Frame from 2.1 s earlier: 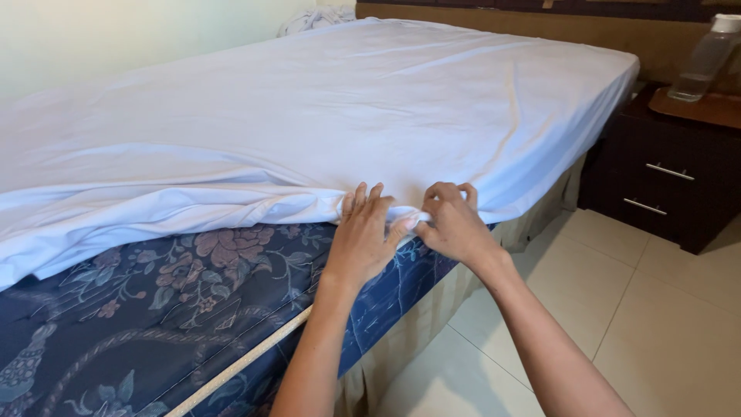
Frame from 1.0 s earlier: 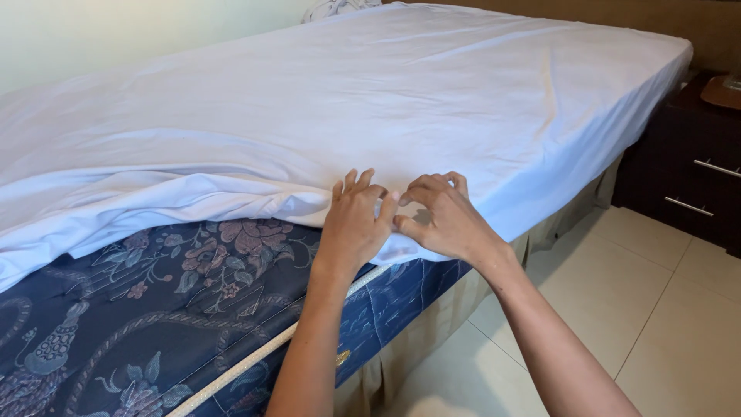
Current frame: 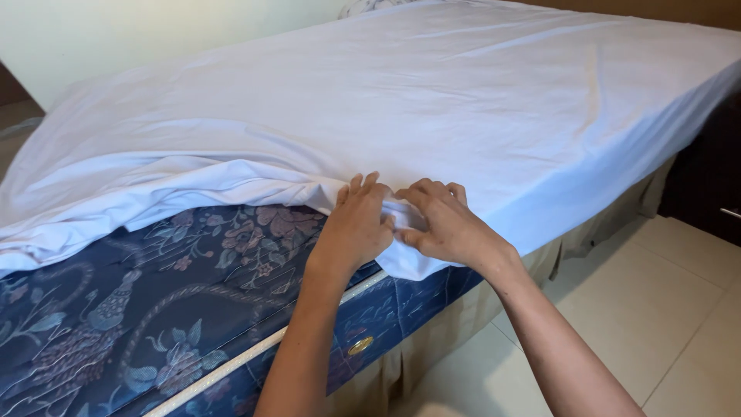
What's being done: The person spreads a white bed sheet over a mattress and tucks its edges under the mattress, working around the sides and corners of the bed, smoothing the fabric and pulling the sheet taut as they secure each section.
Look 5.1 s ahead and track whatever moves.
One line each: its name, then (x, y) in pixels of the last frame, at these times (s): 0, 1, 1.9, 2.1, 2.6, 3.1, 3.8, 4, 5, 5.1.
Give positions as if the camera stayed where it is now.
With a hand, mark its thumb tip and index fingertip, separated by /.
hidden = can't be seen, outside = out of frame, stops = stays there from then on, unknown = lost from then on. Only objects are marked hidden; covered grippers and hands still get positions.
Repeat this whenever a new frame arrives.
white bed sheet: (376, 116) (371, 112) (360, 115) (364, 116) (372, 118) (375, 129) (322, 144) (323, 148) (364, 150) (359, 149)
left hand: (389, 222)/(387, 195) (396, 238)/(399, 223) (431, 244)/(421, 188) (427, 248)/(423, 200) (407, 251)/(424, 232) (400, 257)/(413, 241) (376, 319)/(379, 258) (343, 280)/(345, 237) (273, 240)/(278, 230) (275, 238)/(278, 230)
right hand: (401, 234)/(400, 197) (416, 248)/(416, 243) (451, 245)/(453, 216) (454, 237)/(459, 217) (441, 258)/(449, 242) (433, 268)/(437, 245) (378, 338)/(405, 293) (361, 322)/(372, 273) (309, 245)/(312, 247) (294, 253)/(303, 241)

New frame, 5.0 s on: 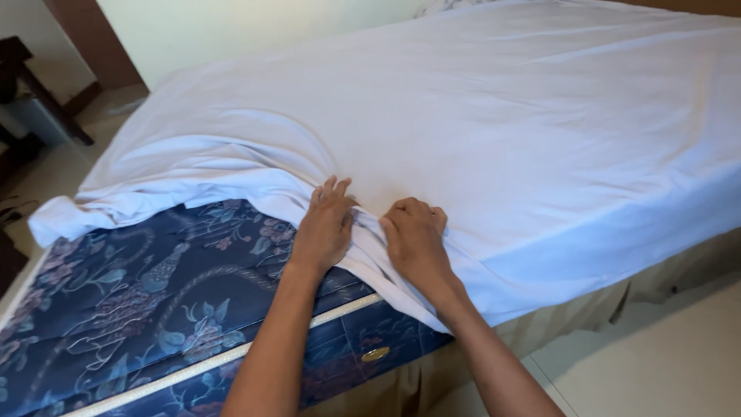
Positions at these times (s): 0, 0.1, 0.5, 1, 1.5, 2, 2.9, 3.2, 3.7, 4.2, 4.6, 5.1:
white bed sheet: (446, 133) (441, 131) (387, 137) (327, 116) (306, 96) (315, 101) (327, 118) (334, 116) (314, 117) (293, 143) (278, 136) (252, 136)
left hand: (351, 215)/(355, 206) (352, 213)/(355, 206) (356, 209)/(349, 185) (353, 203)/(360, 184) (357, 193)/(366, 185) (354, 203)/(360, 192) (346, 225)/(350, 211) (336, 229)/(349, 207) (314, 234)/(326, 216) (271, 253)/(272, 232) (237, 238)/(231, 202) (218, 216)/(214, 161)
right hand: (386, 221)/(387, 223) (372, 226)/(380, 217) (374, 212)/(380, 213) (366, 216)/(385, 197) (375, 203)/(381, 198) (380, 204)/(392, 198) (370, 246)/(369, 217) (368, 254)/(366, 229) (355, 274)/(361, 242) (257, 286)/(274, 237) (262, 249)/(271, 211) (247, 221)/(270, 168)

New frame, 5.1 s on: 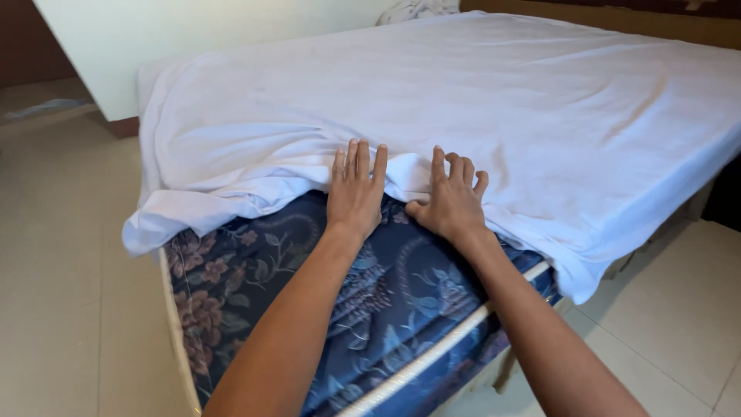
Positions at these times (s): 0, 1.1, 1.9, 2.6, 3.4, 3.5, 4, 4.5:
white bed sheet: (428, 118) (337, 69) (352, 51) (391, 59) (390, 68) (377, 70) (336, 88) (314, 91)
left hand: (371, 204)/(380, 145) (369, 181)/(370, 170) (353, 192)/(353, 170) (334, 187)/(329, 177) (337, 199)/(347, 177) (337, 206)/(341, 194) (329, 214)/(334, 199) (326, 203)/(327, 188)
right hand: (415, 206)/(441, 151) (390, 195)/(382, 170) (390, 191)/(394, 176) (402, 193)/(402, 182) (406, 200)/(405, 182) (405, 200)/(404, 183) (398, 215)/(395, 197) (399, 213)/(398, 201)

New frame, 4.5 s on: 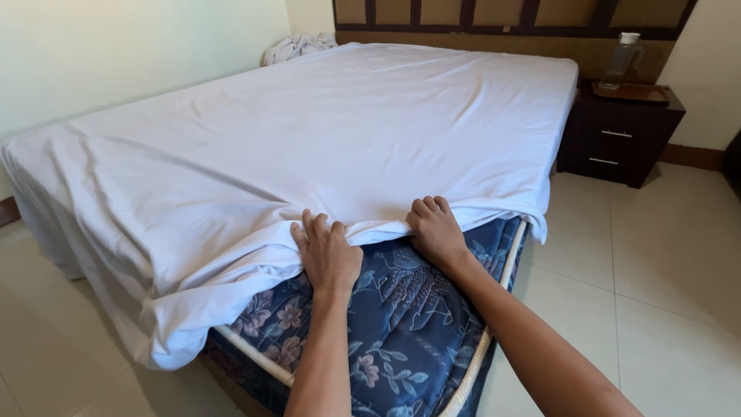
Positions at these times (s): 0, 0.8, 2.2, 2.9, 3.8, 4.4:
white bed sheet: (307, 141) (301, 144) (320, 150) (349, 159) (325, 167) (325, 164)
left hand: (347, 245)/(340, 231) (351, 251)/(354, 225) (380, 254)/(360, 242) (440, 270)/(444, 255) (439, 296)/(441, 284) (426, 300)/(430, 286)
right hand: (415, 234)/(413, 224) (418, 245)/(416, 227) (455, 258)/(450, 237) (473, 271)/(465, 240) (484, 299)/(473, 259) (461, 308)/(446, 278)

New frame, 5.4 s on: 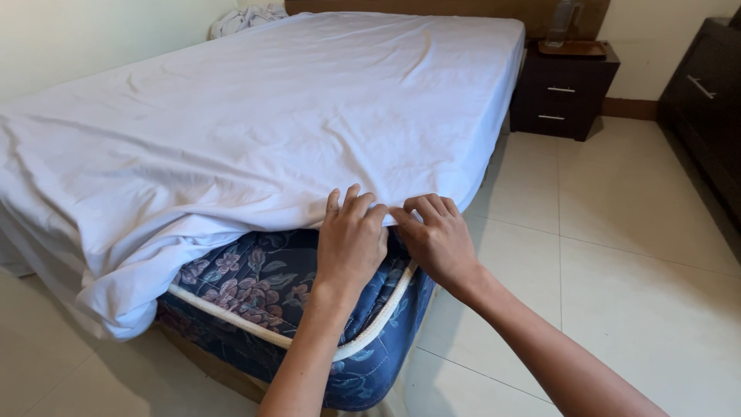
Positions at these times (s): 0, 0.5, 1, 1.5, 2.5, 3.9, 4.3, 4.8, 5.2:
white bed sheet: (276, 116) (272, 116) (270, 115) (270, 112) (260, 111) (219, 122) (205, 127) (221, 134) (210, 133)
left hand: (377, 224)/(381, 210) (374, 238)/(366, 233) (356, 234)/(344, 222) (361, 243)/(361, 221) (338, 242)/(344, 220) (234, 249)/(229, 205) (217, 259)/(219, 240) (189, 274)/(170, 229) (178, 291)/(153, 226)
right hand: (402, 230)/(392, 211) (399, 225)/(400, 231) (376, 249)/(376, 229) (390, 253)/(397, 244) (370, 250)/(368, 230) (305, 249)/(284, 215) (264, 255)/(249, 227) (235, 267)/(201, 240) (211, 262)/(167, 245)

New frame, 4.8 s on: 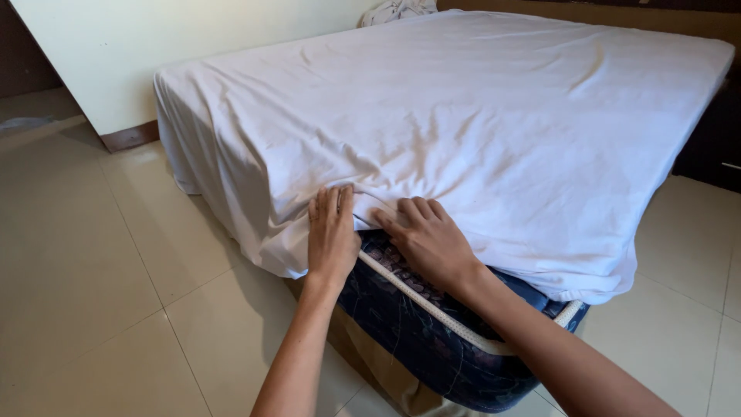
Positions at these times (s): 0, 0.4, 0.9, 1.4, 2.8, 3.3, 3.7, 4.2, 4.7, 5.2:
white bed sheet: (419, 116) (411, 113) (417, 114) (409, 112) (409, 119) (406, 124) (407, 127) (413, 131) (394, 127) (393, 138)
left hand: (348, 232)/(348, 190) (340, 245)/(340, 183) (359, 255)/(352, 194) (343, 249)/(361, 197) (361, 269)/(365, 203) (378, 299)/(380, 231) (372, 304)/(384, 239) (359, 272)/(378, 237) (387, 261)/(391, 250) (389, 265)/(388, 249)
right hand: (399, 239)/(379, 206) (378, 228)/(350, 202) (378, 239)/(369, 212) (378, 234)/(385, 217) (404, 249)/(401, 234) (406, 303)/(408, 291) (430, 284)/(411, 249) (427, 260)/(421, 243) (418, 250)/(412, 229) (412, 271)/(400, 243)

